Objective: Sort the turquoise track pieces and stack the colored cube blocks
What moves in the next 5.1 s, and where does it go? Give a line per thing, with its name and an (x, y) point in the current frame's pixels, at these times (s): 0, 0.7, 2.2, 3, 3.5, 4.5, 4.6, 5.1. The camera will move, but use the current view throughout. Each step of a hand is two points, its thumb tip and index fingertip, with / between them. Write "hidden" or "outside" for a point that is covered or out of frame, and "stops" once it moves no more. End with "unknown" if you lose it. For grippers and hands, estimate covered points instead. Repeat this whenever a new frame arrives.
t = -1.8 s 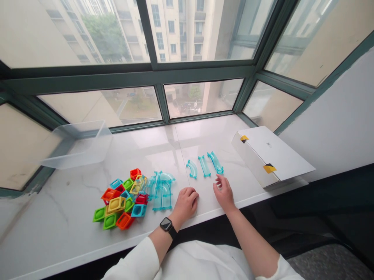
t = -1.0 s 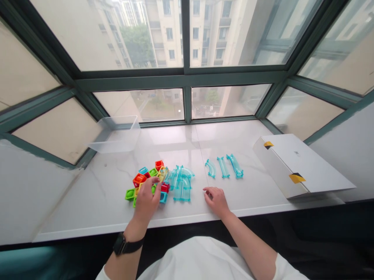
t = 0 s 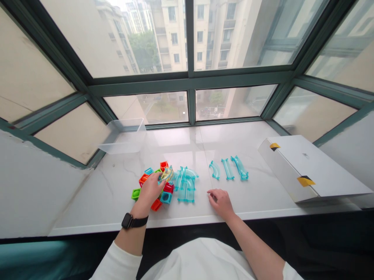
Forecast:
curved turquoise track piece: (168, 173) (172, 165) (207, 177) (220, 179) (218, 167) stops
left hand: (164, 179)/(163, 174) (171, 180)/(166, 172) (204, 185)/(205, 197) (216, 186)/(219, 189) (214, 184)/(214, 176) (214, 181)/(214, 173) stops
right hand: (211, 195)/(207, 194) (210, 192)/(208, 191) (208, 192)/(204, 181) (223, 195)/(219, 191) (223, 179)/(219, 175) (219, 178)/(215, 173) stops

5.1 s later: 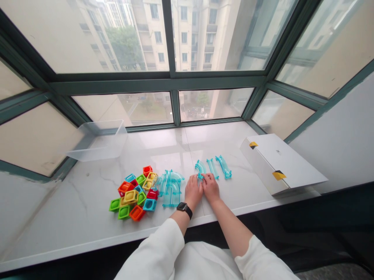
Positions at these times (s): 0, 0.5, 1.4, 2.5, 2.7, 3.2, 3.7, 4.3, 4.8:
left hand: (200, 183)/(200, 175) (200, 183)/(200, 174) (199, 183)/(200, 175) (199, 183)/(200, 176) (199, 183)/(200, 176) (198, 183)/(198, 176) (197, 179)/(197, 175) (147, 180)/(147, 176) (155, 185)/(154, 179)
right hand: (204, 179)/(201, 175) (205, 180)/(202, 174) (205, 180)/(203, 173) (205, 180)/(203, 173) (205, 180)/(203, 173) (207, 182)/(206, 173) (207, 183)/(207, 179) (206, 186)/(204, 182) (206, 186)/(203, 183)

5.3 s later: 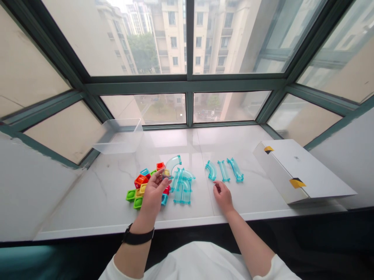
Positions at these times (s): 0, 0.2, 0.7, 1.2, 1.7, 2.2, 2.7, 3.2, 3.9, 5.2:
curved turquoise track piece: (172, 162) (183, 168) (204, 181) (202, 183) (211, 192) (204, 180) (204, 177) (220, 171) (213, 166) (212, 166)
left hand: (167, 178)/(163, 170) (178, 181)/(179, 175) (202, 194)/(205, 194) (205, 196)/(204, 189) (207, 199)/(207, 205) (203, 193)/(199, 199) (203, 185)/(201, 193) (216, 183)/(218, 184) (210, 180)/(207, 172) (209, 182)/(210, 172)
right hand: (216, 187)/(213, 184) (212, 185)/(211, 182) (202, 188)/(201, 186) (207, 186)/(208, 189) (213, 177)/(214, 189) (206, 191)/(206, 176) (206, 199)/(204, 190) (226, 190)/(221, 186) (215, 177)/(212, 175) (216, 178)/(212, 174)

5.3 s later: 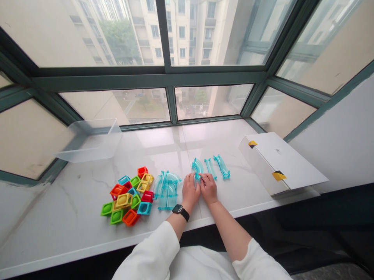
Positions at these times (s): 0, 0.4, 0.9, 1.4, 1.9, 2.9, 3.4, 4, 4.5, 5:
left hand: (196, 183)/(196, 173) (196, 183)/(196, 173) (196, 183)/(197, 174) (196, 183)/(197, 174) (196, 183)/(197, 173) (188, 192)/(185, 179) (156, 202)/(158, 197) (161, 198)/(161, 199) (164, 195)/(159, 191) (157, 189)/(155, 190)
right hand: (202, 178)/(198, 174) (202, 179)/(198, 174) (202, 179)/(200, 173) (202, 179)/(200, 173) (202, 179)/(201, 173) (202, 193)/(203, 194) (196, 196)/(194, 193) stops

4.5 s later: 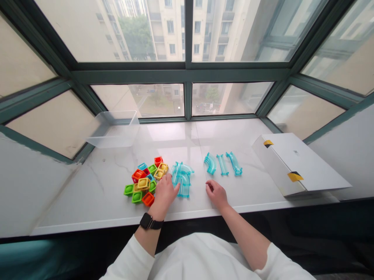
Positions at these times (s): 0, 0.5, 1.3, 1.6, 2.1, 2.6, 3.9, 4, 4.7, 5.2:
straight turquoise track piece: (176, 172) (174, 170) (168, 173) (166, 174) (167, 174) (168, 174) (165, 175) (164, 174) (171, 171) (205, 178)
left hand: (178, 183)/(173, 179) (173, 177)/(170, 178) (161, 177)/(167, 178) (160, 177)/(165, 179) (161, 176)/(162, 182) (162, 179)/(167, 176) (158, 178)/(164, 177) (157, 178)/(162, 177) (163, 182)/(169, 175) (201, 200)/(200, 190)
right hand: (208, 186)/(206, 185) (208, 186)/(206, 185) (208, 186)/(206, 186) (208, 186)/(205, 186) (208, 186)/(205, 184) (193, 182)/(188, 176) (188, 174)/(184, 171) (188, 174)/(184, 171) (195, 174)/(190, 172) (209, 184)/(204, 185)

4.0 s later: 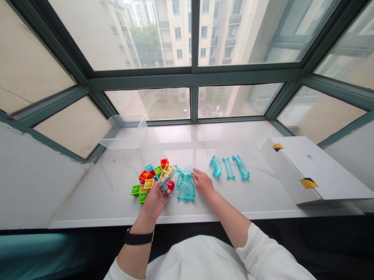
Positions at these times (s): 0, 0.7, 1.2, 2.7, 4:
straight turquoise track piece: (169, 176) (176, 173) (211, 181) (233, 174) (229, 166)
left hand: (162, 179)/(168, 178) (168, 183)/(175, 177) (205, 203)/(204, 193) (238, 190)/(237, 184) (227, 190)/(232, 176)
right hand: (194, 176)/(189, 173) (200, 177)/(195, 174) (214, 188)/(209, 188) (247, 194)/(240, 190) (236, 177)/(231, 172)

